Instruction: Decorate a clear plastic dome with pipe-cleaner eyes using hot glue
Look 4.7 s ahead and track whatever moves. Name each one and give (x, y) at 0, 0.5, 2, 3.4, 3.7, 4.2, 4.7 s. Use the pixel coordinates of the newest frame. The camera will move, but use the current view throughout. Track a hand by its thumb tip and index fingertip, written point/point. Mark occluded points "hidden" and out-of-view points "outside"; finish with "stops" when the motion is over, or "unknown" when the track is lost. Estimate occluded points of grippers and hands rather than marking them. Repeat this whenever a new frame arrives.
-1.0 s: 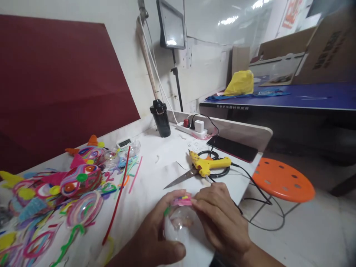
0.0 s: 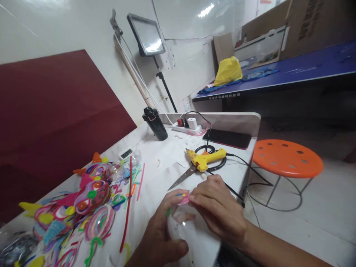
clear plastic dome with pipe-cleaner eyes: (182, 217) (176, 220) (99, 229) (109, 207) (113, 205) (117, 192) (120, 189)
left hand: (184, 252)/(181, 200) (187, 261)/(182, 205) (123, 261)/(114, 220) (108, 216)/(127, 198) (114, 213)/(132, 196) (117, 203)/(134, 186) (122, 201)/(139, 181)
right hand: (197, 202)/(188, 200) (197, 204)/(187, 205) (133, 208)/(119, 212) (120, 186)/(110, 206) (119, 185)/(109, 194) (129, 169)/(116, 187) (131, 167)/(123, 184)

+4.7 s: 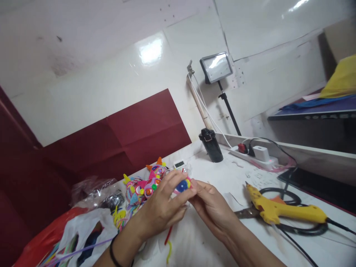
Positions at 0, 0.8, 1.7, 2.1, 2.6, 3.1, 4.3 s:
clear plastic dome with pipe-cleaner eyes: (181, 190) (186, 186) (192, 184) (192, 187) (194, 189) (192, 194) (189, 193)
left hand: (180, 199)/(194, 191) (183, 194)/(197, 188) (191, 191)/(199, 184) (191, 193)/(199, 186) (193, 192)/(200, 187) (192, 199)/(198, 192) (189, 199)/(197, 192)
right hand: (192, 179)/(184, 188) (197, 175)/(189, 178) (194, 175)/(192, 179) (194, 178)/(193, 181) (197, 178)/(195, 181) (194, 186)/(193, 187) (191, 184)/(190, 187)

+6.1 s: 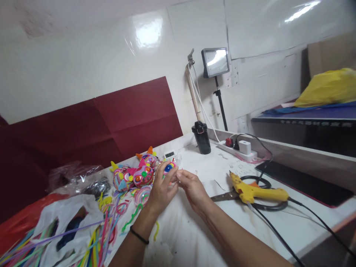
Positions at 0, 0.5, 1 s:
clear plastic dome with pipe-cleaner eyes: (170, 171) (168, 168) (178, 171)
left hand: (174, 180)/(178, 167) (171, 174)/(163, 157) (183, 177)/(175, 158)
right hand: (175, 172)/(172, 179) (196, 170)/(190, 172) (281, 199)/(267, 193)

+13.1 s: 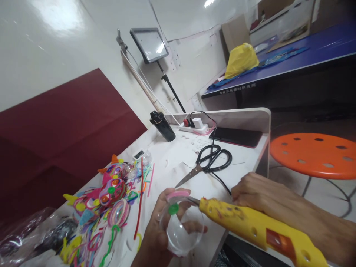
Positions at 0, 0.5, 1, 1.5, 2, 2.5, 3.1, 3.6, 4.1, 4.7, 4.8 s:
clear plastic dome with pipe-cleaner eyes: (183, 223) (182, 225) (178, 210) (175, 209) (175, 214) (172, 215) (173, 213) (169, 207) (170, 210) stops
yellow hot glue gun: hidden (249, 232) (230, 184) (209, 159) (210, 159) (206, 162) (211, 163) stops
left hand: (170, 222)/(173, 193) (169, 208)/(177, 192) (164, 202)/(173, 186) (161, 205)/(169, 184) (168, 209)/(169, 187) (164, 216)/(167, 189) (162, 209)/(165, 187) (158, 202)/(163, 184) (158, 207)/(163, 188) stops

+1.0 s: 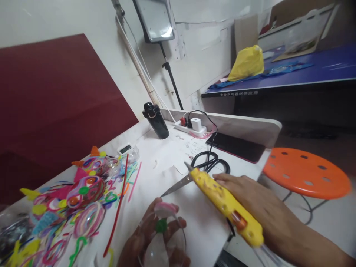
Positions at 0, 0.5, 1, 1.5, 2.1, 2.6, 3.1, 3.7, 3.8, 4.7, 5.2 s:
clear plastic dome with pipe-cleaner eyes: (162, 237) (159, 243) (157, 249) (153, 250) (155, 242) (150, 233) (151, 238) (152, 241) (152, 241) (155, 238) (157, 235)
yellow hot glue gun: (225, 202) (202, 166) (203, 165) (201, 172) (206, 174) stops
left hand: (146, 225)/(159, 201) (140, 234)/(155, 202) (148, 240)/(154, 206) (143, 252)/(152, 210) (141, 239)/(149, 205) (137, 225)/(147, 200) (135, 233)/(146, 206) (136, 236)/(146, 208) (136, 237)/(147, 208) (139, 236)/(147, 209) (142, 230)/(148, 207)
right hand: (235, 209)/(216, 188) (212, 168)/(198, 161) (213, 168)/(200, 162) (200, 191)/(190, 176) (170, 219)/(165, 204) (166, 211)/(158, 203) (167, 216)/(160, 207) (169, 217)/(162, 209) (170, 218)/(161, 210) (171, 215)/(165, 205) (169, 215)/(165, 202)

